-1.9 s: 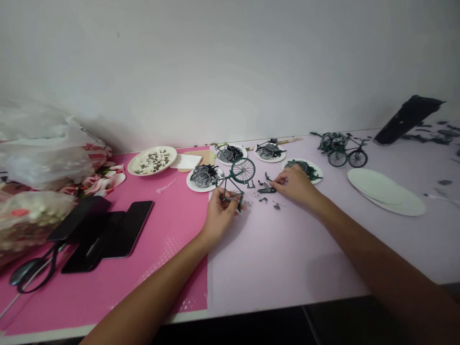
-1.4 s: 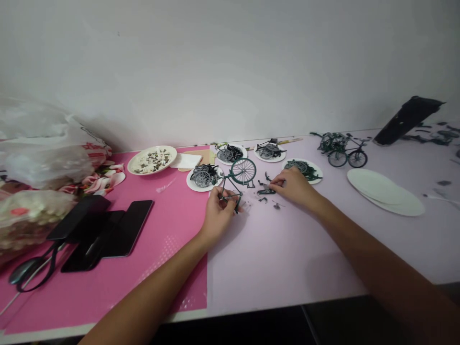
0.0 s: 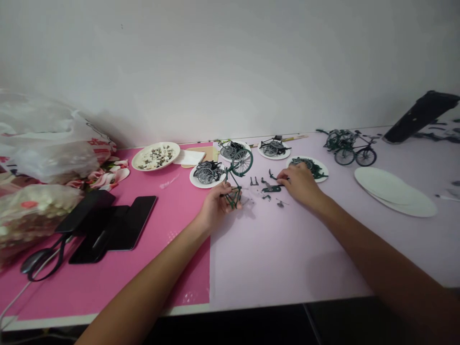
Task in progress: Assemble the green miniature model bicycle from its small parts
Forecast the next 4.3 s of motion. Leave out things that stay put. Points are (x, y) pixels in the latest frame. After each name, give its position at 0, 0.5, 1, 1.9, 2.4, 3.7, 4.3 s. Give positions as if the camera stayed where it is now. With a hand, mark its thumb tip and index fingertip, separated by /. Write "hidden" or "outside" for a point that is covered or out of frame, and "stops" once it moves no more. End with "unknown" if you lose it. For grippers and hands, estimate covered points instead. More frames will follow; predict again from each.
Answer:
right hand: (277, 179)/(277, 181) (278, 178)/(276, 180) (275, 178)/(273, 184) (266, 193)/(266, 197) (267, 193)/(267, 200) (280, 178)/(280, 182) (274, 173)/(273, 170)

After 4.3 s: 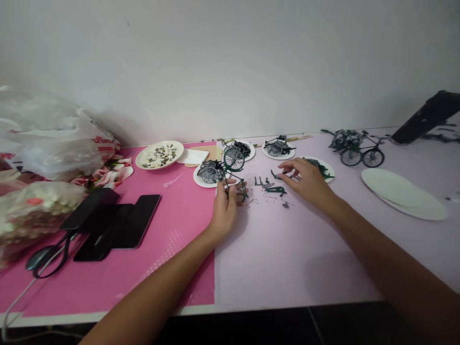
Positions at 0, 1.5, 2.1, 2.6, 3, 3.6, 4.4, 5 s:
partly assembled green model bicycle: (233, 175) (244, 187) stops
small thin screwdriver: (293, 177) (267, 190) (261, 192) (265, 195) (264, 198) (263, 195) hidden hidden
left hand: (236, 183)/(234, 184) (247, 189)/(243, 190) (255, 200)/(242, 193) stops
right hand: (280, 173)/(279, 170) (259, 191)/(261, 193) (263, 194)/(252, 185) (267, 193)/(255, 189) (258, 198)/(252, 191) (259, 195)/(251, 192) (293, 170)/(281, 172) (294, 185)/(297, 191)

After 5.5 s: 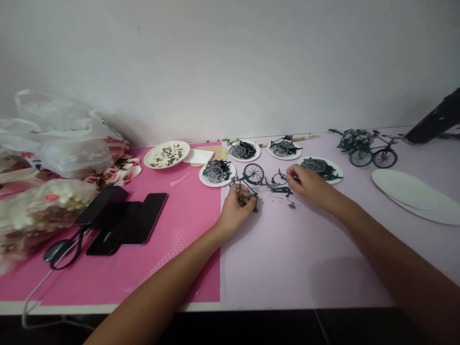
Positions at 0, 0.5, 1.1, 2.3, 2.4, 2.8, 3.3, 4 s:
small thin screwdriver: (289, 179) (274, 189) (273, 191) (275, 183) (275, 182) (276, 188) (274, 192) (273, 192)
right hand: (287, 180)/(289, 182) (270, 193)/(274, 197) (268, 195)/(270, 197) (276, 182)/(268, 174) (275, 183)/(266, 177) (269, 188)/(268, 189) (272, 189)/(267, 192) (269, 192)/(264, 194)

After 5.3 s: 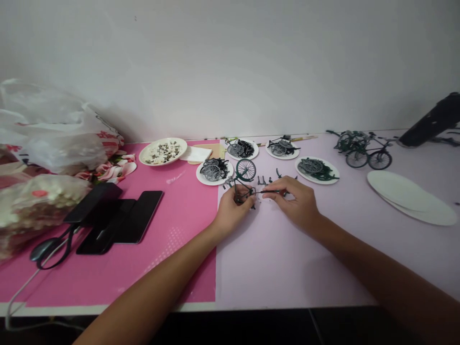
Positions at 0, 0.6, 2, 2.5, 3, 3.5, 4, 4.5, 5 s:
right hand: (264, 194)/(264, 194) (265, 194)/(264, 193) (267, 193)/(263, 195) (262, 197)/(265, 196) (263, 193)/(275, 202) (264, 195)/(267, 197) (264, 194)/(267, 195) (265, 192)/(274, 199) (263, 195)/(266, 194)

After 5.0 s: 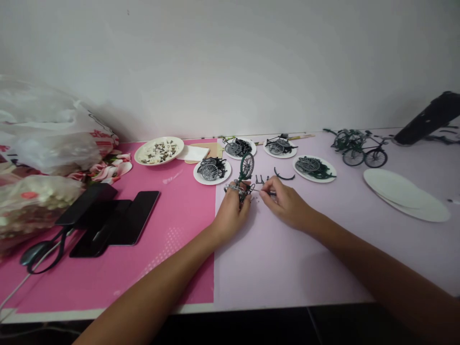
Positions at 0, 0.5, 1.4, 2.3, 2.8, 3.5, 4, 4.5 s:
small thin screwdriver: (263, 191) (262, 191) (277, 178) (290, 189) (286, 178) (282, 181) stops
tiny dark crank piece: hidden hidden (285, 204) (285, 204) (263, 193) (258, 195) stops
left hand: (250, 195)/(251, 187) (251, 196)/(251, 188) (251, 188)/(249, 189) (249, 183)/(240, 192) (257, 192)/(251, 196) (261, 196)/(256, 203) (262, 196)/(255, 203) (256, 192)/(253, 197)
right hand: (261, 194)/(264, 194) (262, 190)/(273, 197) (279, 173)/(279, 185) (281, 213)/(289, 197) (266, 192)/(288, 188) (258, 196)/(280, 193) (259, 190)/(280, 189) (260, 191)/(279, 190)

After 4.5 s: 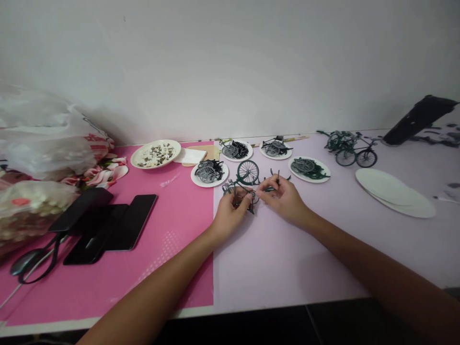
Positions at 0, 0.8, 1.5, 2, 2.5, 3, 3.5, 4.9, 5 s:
small thin screwdriver: (278, 179) (275, 183) (275, 182) (277, 182) (285, 176) (293, 168) (285, 174) (278, 185) (278, 184)
green miniature chain guard: hidden hidden hidden hidden (271, 188) (268, 182) (261, 202) (253, 208) (253, 207)
left hand: (254, 194)/(250, 198) (253, 191)/(252, 193) (253, 191)/(253, 191) (253, 190)/(253, 189) (249, 187)/(249, 185) (250, 187)/(248, 187) (254, 194)/(253, 193) (258, 194)/(250, 195) (257, 194)/(249, 195)
right hand: (257, 192)/(276, 191) (255, 195)/(273, 193) (255, 194)/(273, 193) (260, 193)/(277, 190) (278, 188)/(287, 185) (273, 180)/(293, 176) (262, 194)/(284, 187) (252, 198)/(278, 195) (254, 196)/(278, 195)

